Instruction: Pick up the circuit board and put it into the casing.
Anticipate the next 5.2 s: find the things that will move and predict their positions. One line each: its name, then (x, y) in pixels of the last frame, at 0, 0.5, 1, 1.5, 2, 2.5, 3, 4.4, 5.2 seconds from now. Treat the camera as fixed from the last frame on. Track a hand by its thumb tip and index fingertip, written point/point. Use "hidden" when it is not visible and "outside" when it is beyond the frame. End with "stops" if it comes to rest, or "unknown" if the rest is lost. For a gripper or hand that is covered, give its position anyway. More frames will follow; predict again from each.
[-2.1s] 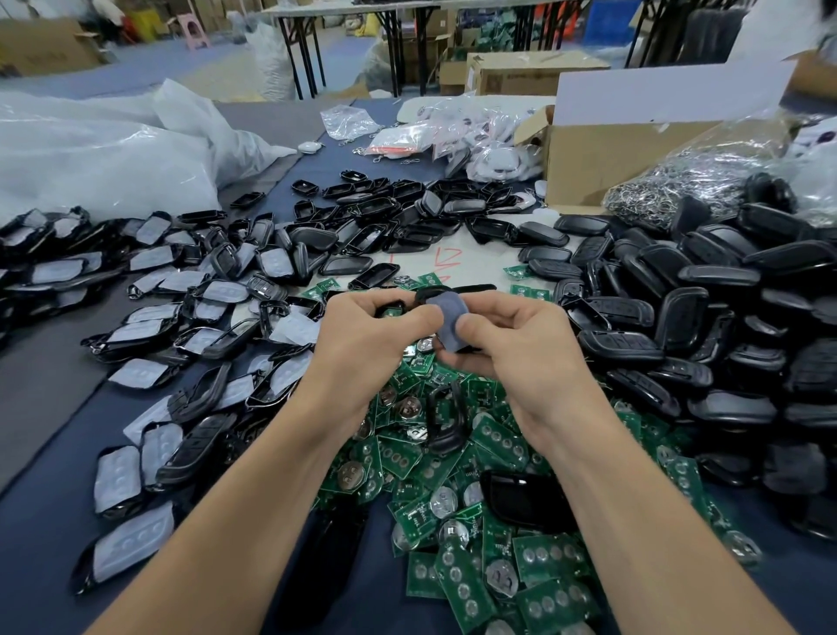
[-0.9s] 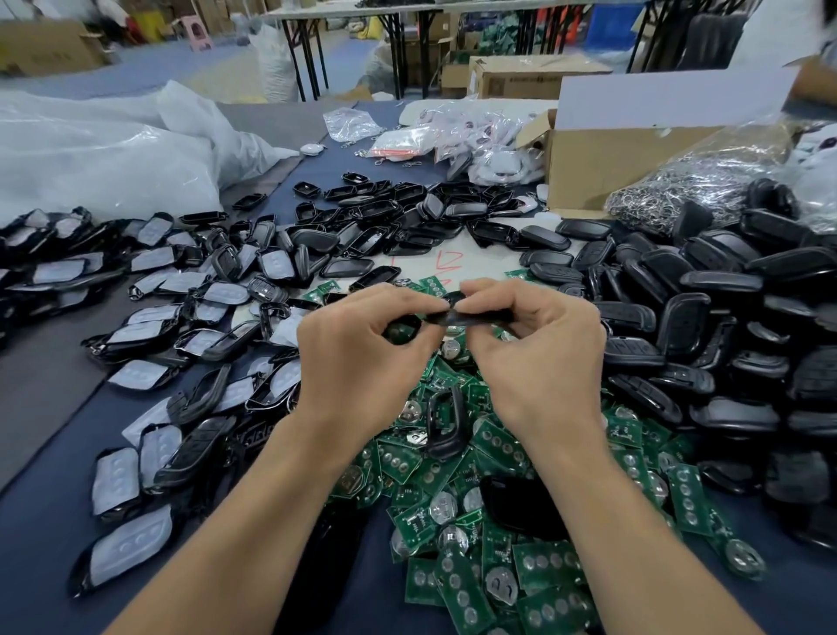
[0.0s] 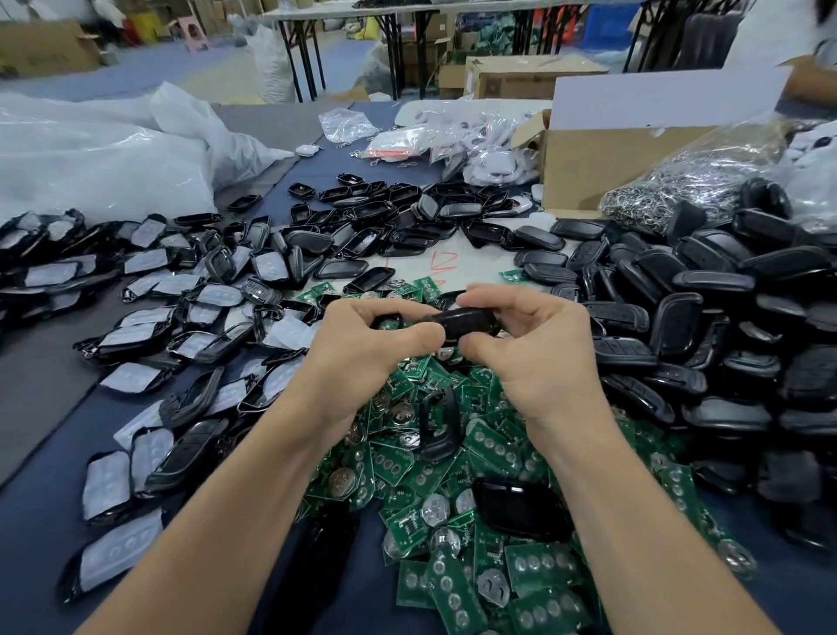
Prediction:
black key fob cover with grey button pad: (458, 323) (455, 314) (451, 310) (440, 310) (428, 304) (444, 310) (439, 320) (444, 312) (431, 324)
black casing with fitted circuit board: (387, 322) (382, 319) (379, 314) (374, 313) (360, 306) (374, 312) (385, 324) (383, 319) (377, 313)
left hand: (434, 333)/(437, 324) (431, 330)/(430, 326) (426, 325)/(421, 326) (419, 322)/(413, 317) (408, 308)/(404, 316) (426, 325)/(433, 310) (428, 319)/(415, 331) (436, 302)/(422, 321) (426, 301)/(422, 298)
right hand: (458, 348)/(459, 303) (450, 332)/(453, 323) (442, 341)/(447, 322) (462, 317)/(467, 311) (462, 330)/(474, 273) (447, 326)/(430, 308) (447, 339)/(434, 312) (452, 332)/(452, 315) (439, 342)/(438, 319)

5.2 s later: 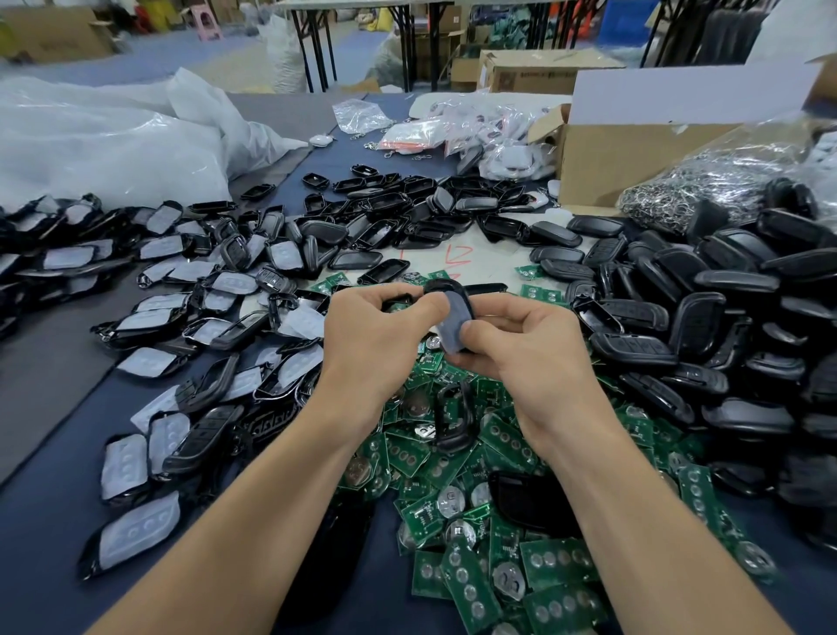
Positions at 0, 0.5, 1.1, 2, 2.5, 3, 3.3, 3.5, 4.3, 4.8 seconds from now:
black key fob cover with grey button pad: (451, 317) (452, 319) (460, 313) (411, 329) (273, 254) hidden hidden hidden hidden hidden
black casing with fitted circuit board: (398, 304) (401, 307) (395, 296) (309, 296) (301, 329) (182, 303) (234, 289) (295, 296) (408, 354) (391, 330)
black key fob cover with grey button pad: hidden hidden hidden hidden hidden hidden (270, 219) (362, 244) (463, 307) (468, 296)
left hand: (447, 293)/(443, 290) (454, 294)/(451, 291) (452, 288)/(450, 296) (305, 245)/(344, 254) (353, 293)/(341, 318) (231, 246)/(240, 282) (272, 234)/(271, 254) (316, 244)/(327, 265) (444, 327)/(449, 338) (398, 279)/(431, 319)
right hand: (457, 334)/(457, 312) (454, 336)/(456, 318) (478, 313)/(445, 310) (428, 326)/(419, 316) (278, 250)/(282, 259) (223, 269)/(218, 260) (265, 213)/(267, 201) (361, 238)/(371, 231) (453, 343)/(438, 295) (471, 318)/(445, 291)

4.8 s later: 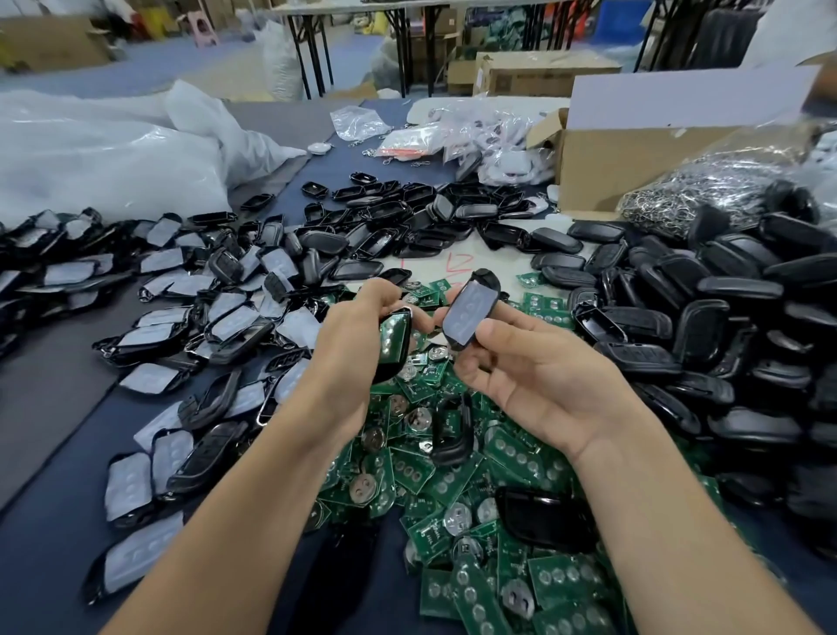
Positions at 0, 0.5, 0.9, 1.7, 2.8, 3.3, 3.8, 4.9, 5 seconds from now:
black casing with fitted circuit board: (392, 344) (414, 334) (412, 329) (431, 333) (438, 369) (438, 362) (430, 368) (426, 325) (430, 332)
black key fob cover with grey button pad: (469, 310) (456, 317) (456, 320) (484, 303) (461, 320) (448, 311) (449, 329) (439, 322) (439, 331)
left hand: (398, 293)/(432, 333) (424, 323)/(429, 290) (421, 320)/(423, 289) (433, 341)/(463, 289) (442, 354)/(459, 351) (440, 349)/(458, 338) (434, 358)/(454, 350) (419, 331)/(442, 298) (425, 332)/(441, 291)
right hand: (472, 333)/(446, 305) (460, 336)/(440, 312) (457, 338)/(438, 315) (478, 321)/(466, 292) (454, 332)/(460, 319) (450, 322)/(450, 324) (453, 333)/(451, 309) (446, 332)/(434, 311) (446, 332)/(434, 307)

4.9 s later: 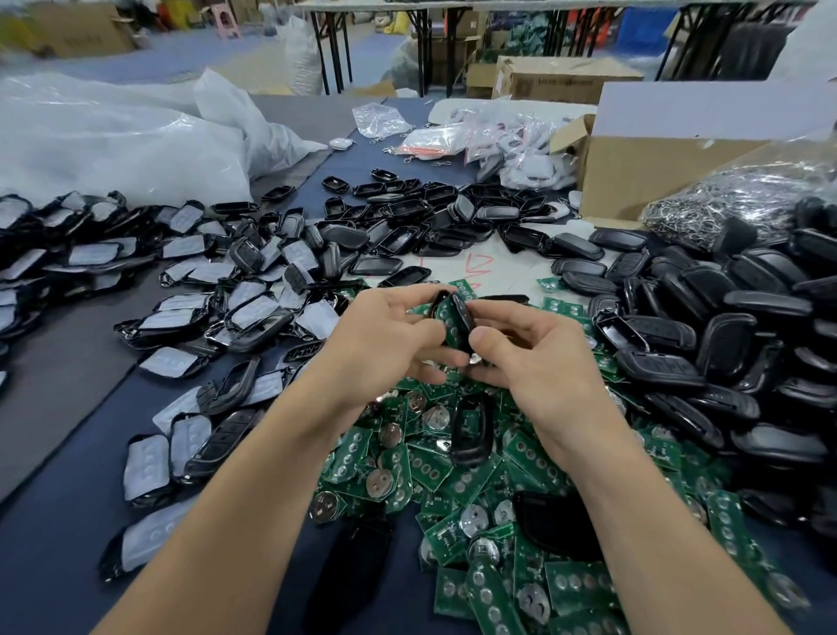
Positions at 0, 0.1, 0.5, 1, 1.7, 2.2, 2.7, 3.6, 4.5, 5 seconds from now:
black casing with fitted circuit board: (449, 323) (452, 331) (456, 328) (476, 344) (479, 338) (481, 324) (486, 310) (469, 319) hidden hidden
black key fob cover with grey button pad: (463, 321) (461, 330) (463, 326) (478, 341) (481, 332) (483, 318) (486, 306) (470, 316) hidden hidden
left hand: (441, 329)/(466, 298) (447, 331)/(465, 290) (463, 340)/(460, 303) (453, 319)/(471, 315) (466, 320)/(480, 307) (475, 321)/(478, 297) (479, 329)/(486, 282) (470, 287)/(497, 290) (393, 277)/(418, 272) (391, 299)/(366, 226)
right hand: (468, 332)/(460, 310) (468, 331)/(459, 306) (463, 351)/(462, 308) (473, 358)/(451, 310) (483, 338)/(483, 309) (485, 338)/(488, 304) (485, 327)/(500, 290) (471, 324)/(464, 318) (473, 363)/(481, 332) (500, 358)/(520, 347)

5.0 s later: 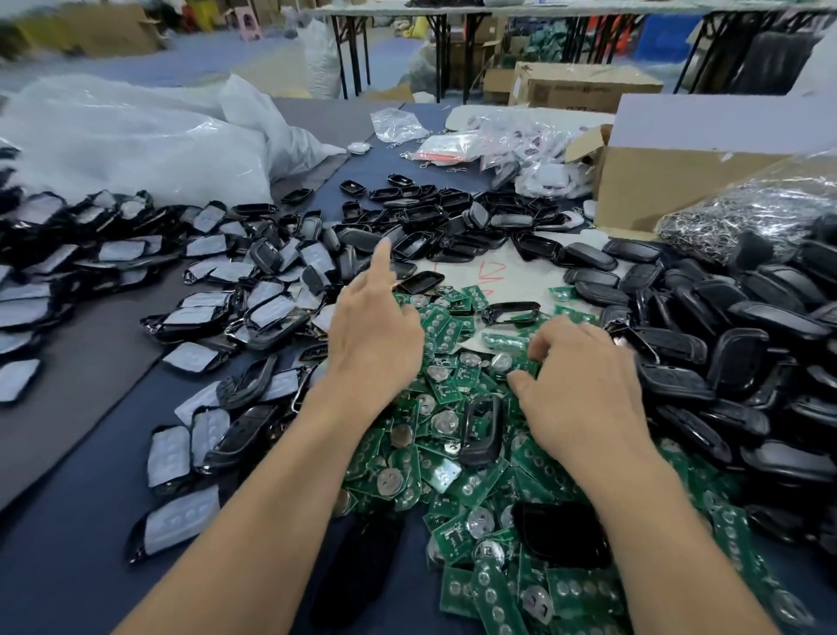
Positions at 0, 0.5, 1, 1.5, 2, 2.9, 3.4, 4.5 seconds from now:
green circuit board: (507, 344) (540, 334) (527, 317) (498, 333) (514, 335) (489, 355) (484, 360) (509, 327)
black key fob back casing: (420, 283) (442, 267) (475, 334) (460, 318) (475, 329) (480, 346) (471, 354) (467, 319)
left hand: (403, 302)/(381, 231) (431, 278)/(432, 273) (467, 332)/(491, 325) (458, 335)/(490, 316) (472, 348)/(491, 330) (468, 382)/(504, 311) (457, 385)/(504, 319) (447, 327)/(467, 290)
right hand: (509, 364)/(528, 354) (526, 359)/(550, 356) (535, 318)/(529, 306) (507, 331)/(505, 320) (516, 331)/(526, 317) (492, 343)/(498, 326) (490, 346)/(494, 331) (519, 325)/(528, 318)

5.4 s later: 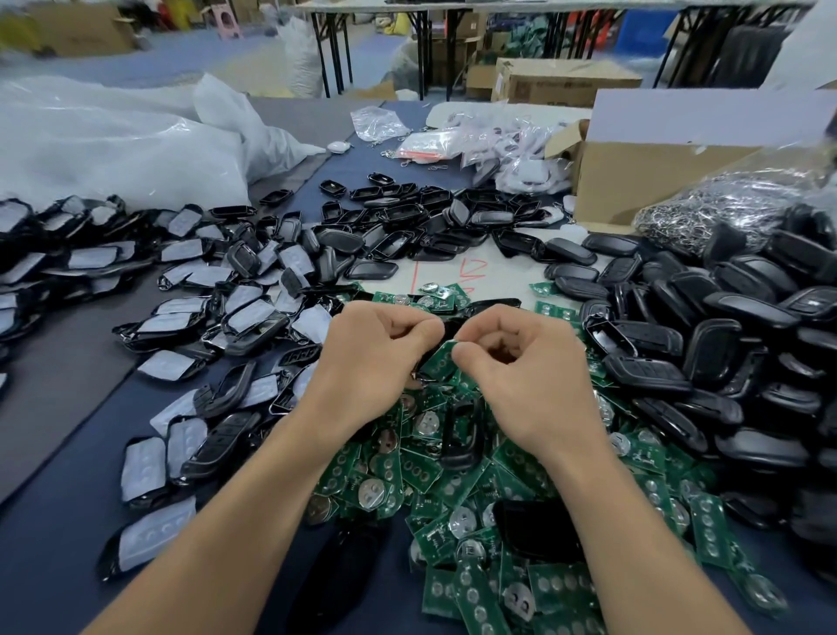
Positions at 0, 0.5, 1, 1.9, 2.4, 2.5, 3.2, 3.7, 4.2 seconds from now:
green circuit board: (442, 360) (445, 356) (451, 357) (464, 345) (467, 330) (461, 339) (146, 254) (128, 256) (96, 262)
black key fob back casing: (442, 340) (431, 360) (438, 366) (459, 341) (466, 325) (460, 335) (153, 262) (137, 265) (106, 268)
left hand: (440, 322)/(458, 326) (445, 319)/(464, 330) (448, 323)/(462, 330) (457, 360)/(469, 323) (452, 352)/(468, 321) (452, 357)/(474, 345) (170, 271)/(151, 256) (151, 270)/(136, 262) (128, 277)/(118, 274)
right hand: (455, 348)/(457, 350) (455, 339)/(459, 340) (465, 339)/(469, 343) (470, 327)/(477, 334) (467, 323)/(460, 316) (461, 331)/(452, 316) (276, 319)/(256, 317) (260, 299)/(257, 295) (184, 315)/(186, 311)

